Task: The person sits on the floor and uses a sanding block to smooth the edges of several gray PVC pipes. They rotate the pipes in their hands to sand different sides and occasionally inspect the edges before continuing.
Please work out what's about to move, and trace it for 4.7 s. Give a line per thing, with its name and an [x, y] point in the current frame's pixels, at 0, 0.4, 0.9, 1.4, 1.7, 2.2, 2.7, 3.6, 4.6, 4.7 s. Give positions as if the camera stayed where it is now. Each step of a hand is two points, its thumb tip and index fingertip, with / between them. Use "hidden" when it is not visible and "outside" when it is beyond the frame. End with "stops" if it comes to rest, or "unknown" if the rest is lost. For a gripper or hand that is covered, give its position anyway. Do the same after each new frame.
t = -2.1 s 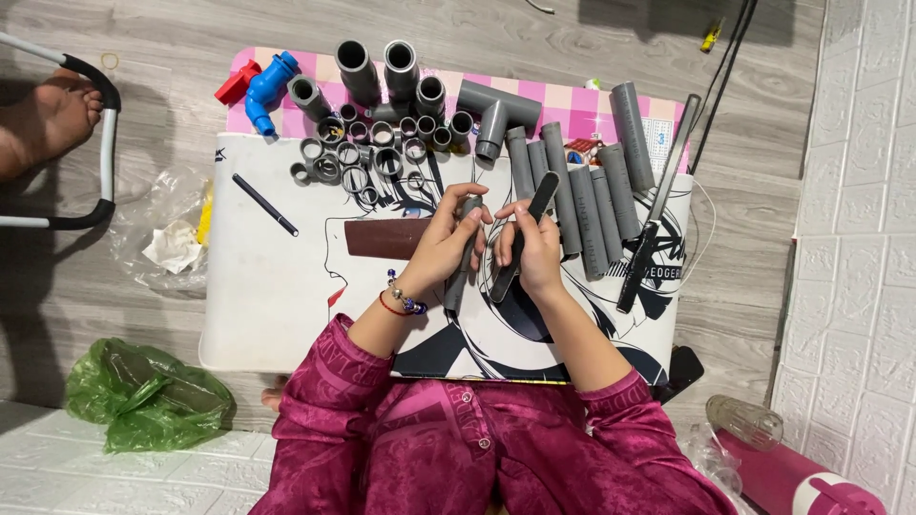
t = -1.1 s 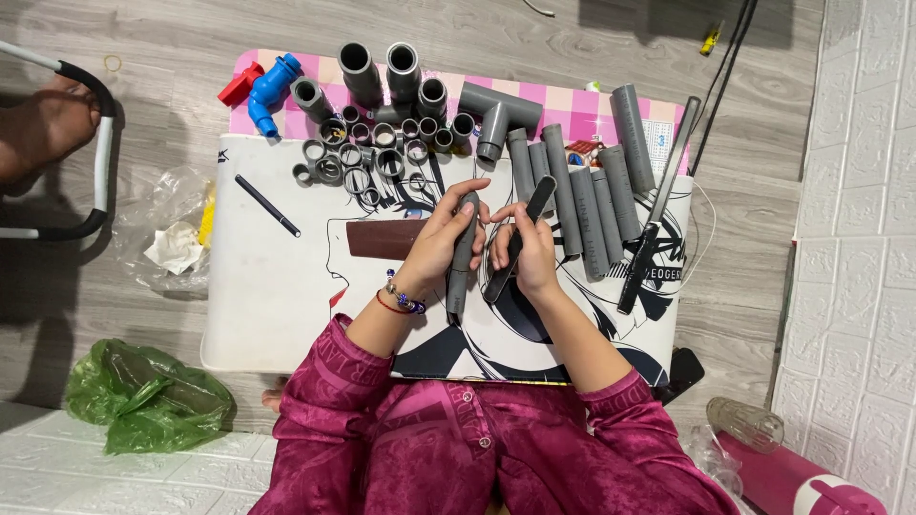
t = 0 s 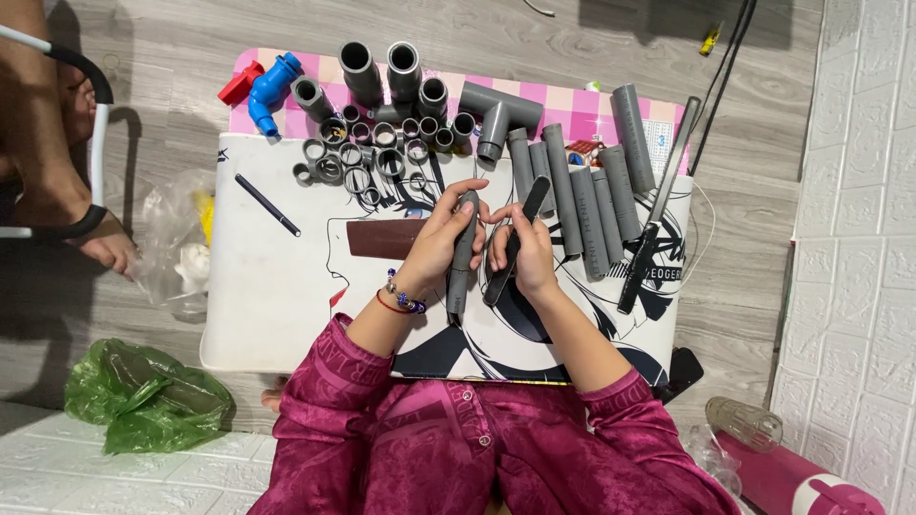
gray PVC pipe with tapered end: [462, 255] [462, 254] [465, 257] [467, 243] [421, 237] [399, 242] [401, 238] [392, 253] [249, 229] [252, 232]
long black sanding file: [517, 240] [515, 240] [519, 244] [545, 239] [544, 246] [540, 244] [565, 230] [558, 241] [708, 303] [707, 310]
pink lap table with printed mat: [449, 230] [449, 230] [449, 230] [449, 230] [449, 230] [449, 230] [449, 230] [449, 230] [476, 225] [475, 229]
left hand: [466, 202]/[482, 181] [464, 202]/[474, 181] [469, 202]/[487, 181] [459, 192]/[466, 173] [380, 189]/[367, 169] [351, 198]/[341, 182] [360, 196]/[358, 175] [344, 199]/[348, 170] [285, 218]/[244, 246] [286, 223]/[243, 244]
right hand: [521, 207]/[493, 219] [523, 207]/[493, 219] [535, 209]/[498, 220] [577, 222]/[531, 209] [553, 221]/[523, 215] [526, 218]/[513, 214] [580, 195]/[577, 203] [564, 195]/[549, 204] [700, 302]/[698, 303] [697, 314]/[696, 310]

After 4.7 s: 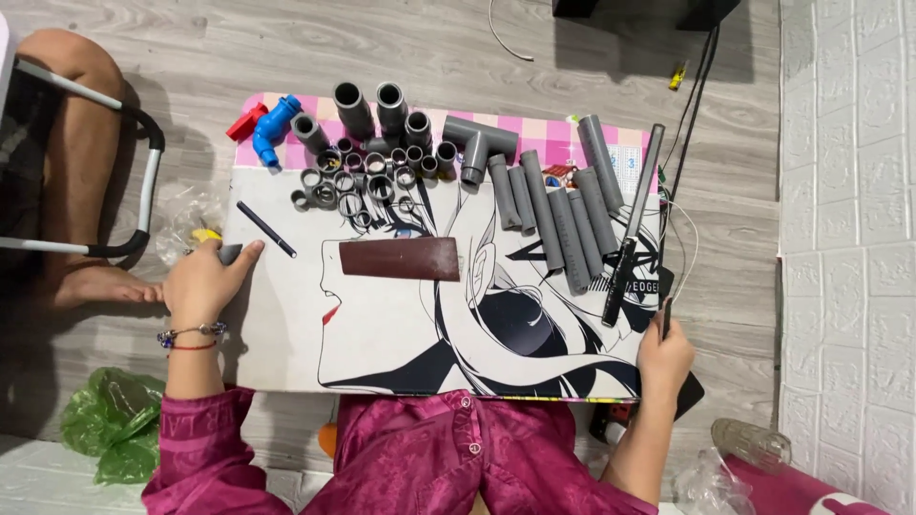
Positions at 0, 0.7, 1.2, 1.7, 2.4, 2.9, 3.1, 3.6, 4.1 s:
gray PVC pipe with tapered end: [229, 253] [233, 264] [230, 264] [168, 267] [438, 309] [428, 307] [435, 302] [440, 290] [426, 300]
long black sanding file: [666, 319] [676, 318] [670, 327] [702, 293] [524, 279] [515, 264] [503, 282] [494, 289] [537, 271]
pink lap table with printed mat: [444, 250] [447, 253] [441, 254] [416, 251] stops
left hand: [260, 244]/[221, 265] [263, 253]/[221, 252] [253, 252]/[211, 247] [183, 231]/[165, 246] [443, 282]/[439, 257] [436, 278]/[450, 265] [447, 284]/[452, 263] [454, 286]/[448, 263] [421, 266]/[436, 255]
right hand: [656, 323]/[657, 320] [667, 311]/[663, 331] [662, 313]/[661, 338] [694, 273]/[687, 269] [518, 298]/[487, 240] [493, 264]/[498, 254] [480, 278]/[484, 271] [471, 278]/[475, 279] [521, 265]/[521, 254]

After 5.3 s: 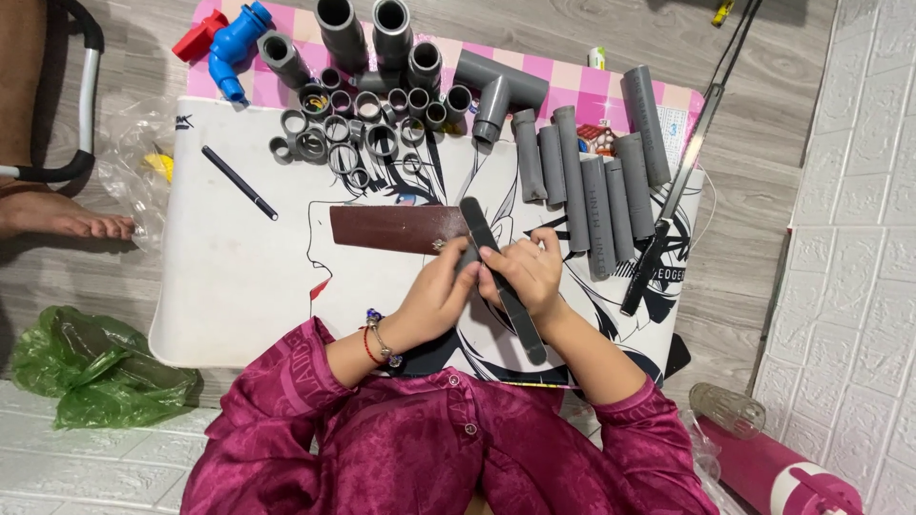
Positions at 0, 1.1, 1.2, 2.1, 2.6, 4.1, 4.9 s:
gray PVC pipe with tapered end: [467, 259] [469, 263] [463, 257] [473, 263] [440, 277] [449, 293] [456, 298]
long black sanding file: [502, 280] [502, 280] [503, 279] [508, 280] [570, 247] [513, 265] [529, 254]
left hand: [477, 266]/[479, 246] [477, 273]/[479, 248] [475, 265]/[473, 239] [480, 272]/[480, 249] [443, 237]/[467, 225] [463, 250]/[487, 258] [476, 267]/[494, 263]
right hand: [478, 266]/[478, 252] [480, 260]/[478, 247] [478, 261]/[478, 249] [481, 259]/[482, 247] [574, 247]/[555, 211] [486, 251]/[487, 244] [502, 246]/[498, 260]

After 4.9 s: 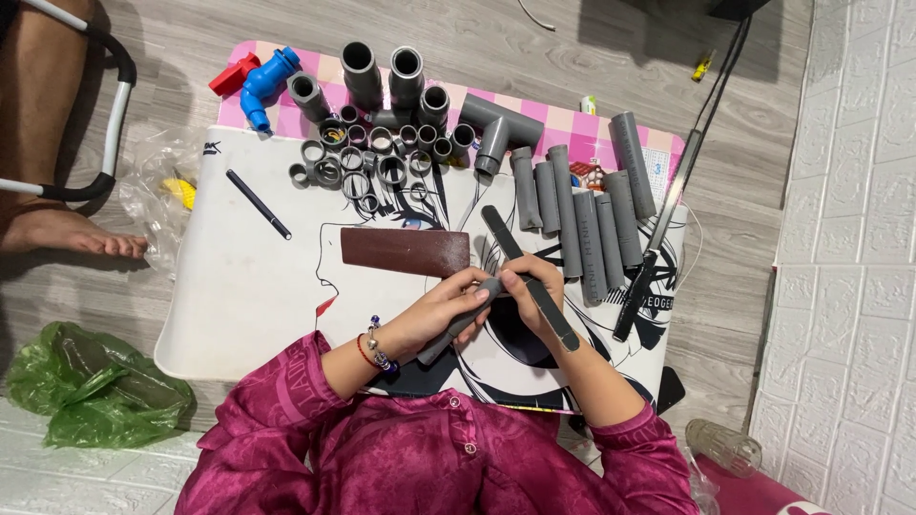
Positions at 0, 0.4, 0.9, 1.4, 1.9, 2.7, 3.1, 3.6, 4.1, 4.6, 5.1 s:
gray PVC pipe with tapered end: [461, 319] [461, 317] [460, 315] [452, 313] [454, 308] [454, 308] [454, 309] [453, 307] [455, 305] [464, 286] [461, 286]
long black sanding file: [530, 278] [531, 273] [547, 271] [514, 297] [517, 300] [516, 297] [516, 296] [513, 294] [553, 281] [509, 303] [514, 300]
left hand: [481, 290]/[497, 287] [480, 289]/[495, 284] [476, 285]/[492, 282] [466, 272]/[482, 275] [464, 270]/[482, 272] [466, 271]/[482, 273] [466, 271]/[482, 274] [465, 270]/[480, 271] [471, 277]/[482, 268] [476, 289]/[469, 273] [481, 287]/[473, 266]
right hand: [505, 269]/[501, 283] [508, 263]/[500, 274] [513, 265]/[520, 260] [479, 298]/[482, 290] [483, 298]/[485, 292] [483, 295]/[484, 291] [483, 293]/[484, 286] [481, 293]/[482, 287] [541, 303]/[555, 232] [485, 305]/[490, 284] [490, 300]/[493, 279]

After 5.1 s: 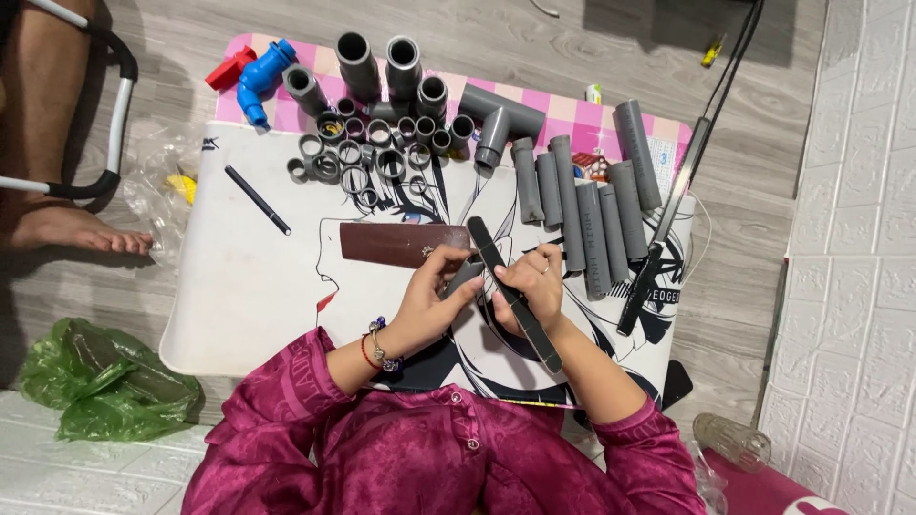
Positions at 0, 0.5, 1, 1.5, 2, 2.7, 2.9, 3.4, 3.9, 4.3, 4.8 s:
gray PVC pipe with tapered end: [461, 279] [462, 271] [405, 244] [409, 247] [410, 259] [414, 284] [417, 283] [426, 287] [437, 300] [440, 305] [443, 310]
long black sanding file: [514, 293] [505, 288] [556, 277] [537, 275] [527, 271] [519, 254] [521, 256] [523, 258] [517, 258] stops
left hand: [481, 280]/[474, 258] [481, 272]/[469, 252] [361, 194]/[410, 188] [383, 192]/[428, 205] [396, 202]/[420, 190] [392, 222]/[407, 250] [395, 224]/[406, 255] [401, 224]/[408, 261] [428, 245]/[435, 271] [434, 247]/[446, 267] [438, 250]/[458, 277]
right hand: [490, 294]/[492, 272] [481, 286]/[487, 262] [537, 273]/[542, 244] [515, 271]/[513, 240] [503, 268]/[503, 236] [496, 247]/[496, 220] [498, 247]/[497, 218] [502, 250]/[501, 222] [494, 248]/[494, 221] [488, 252]/[488, 222] [486, 256]/[487, 223]

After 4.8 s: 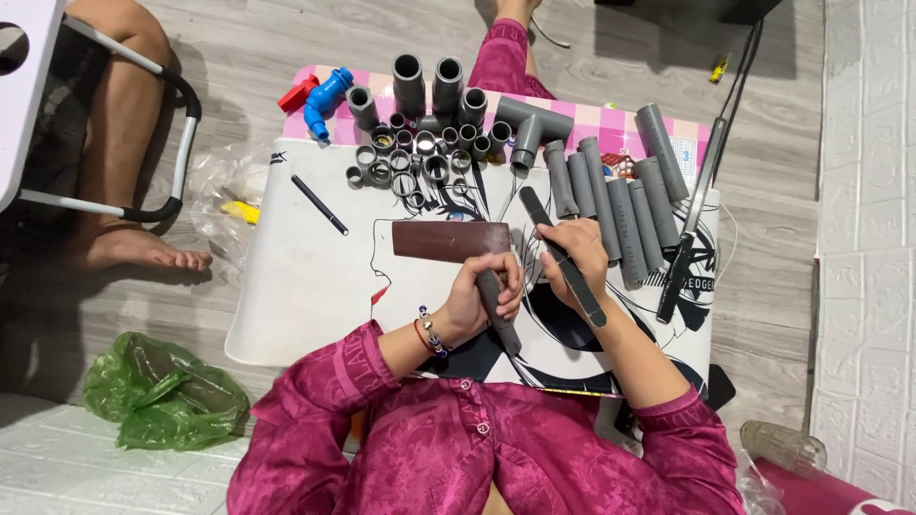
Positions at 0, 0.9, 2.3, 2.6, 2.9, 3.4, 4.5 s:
gray PVC pipe with tapered end: [497, 310] [501, 275] [508, 282] [512, 291] [520, 296] [517, 299] [507, 285]
long black sanding file: [563, 256] [591, 259] [616, 243] [593, 249] [577, 253] stops
left hand: [490, 255]/[510, 280] [499, 228]/[521, 214] [509, 248]/[533, 250] [514, 261]/[528, 268] [524, 267]/[534, 280] [522, 266]/[537, 284] [509, 253]/[523, 266]
right hand: [539, 253]/[537, 225] [572, 259]/[573, 222] [612, 239]/[597, 225] [597, 246]/[570, 244] [583, 247]/[553, 246] [581, 249]/[545, 248] [579, 251]/[562, 245]

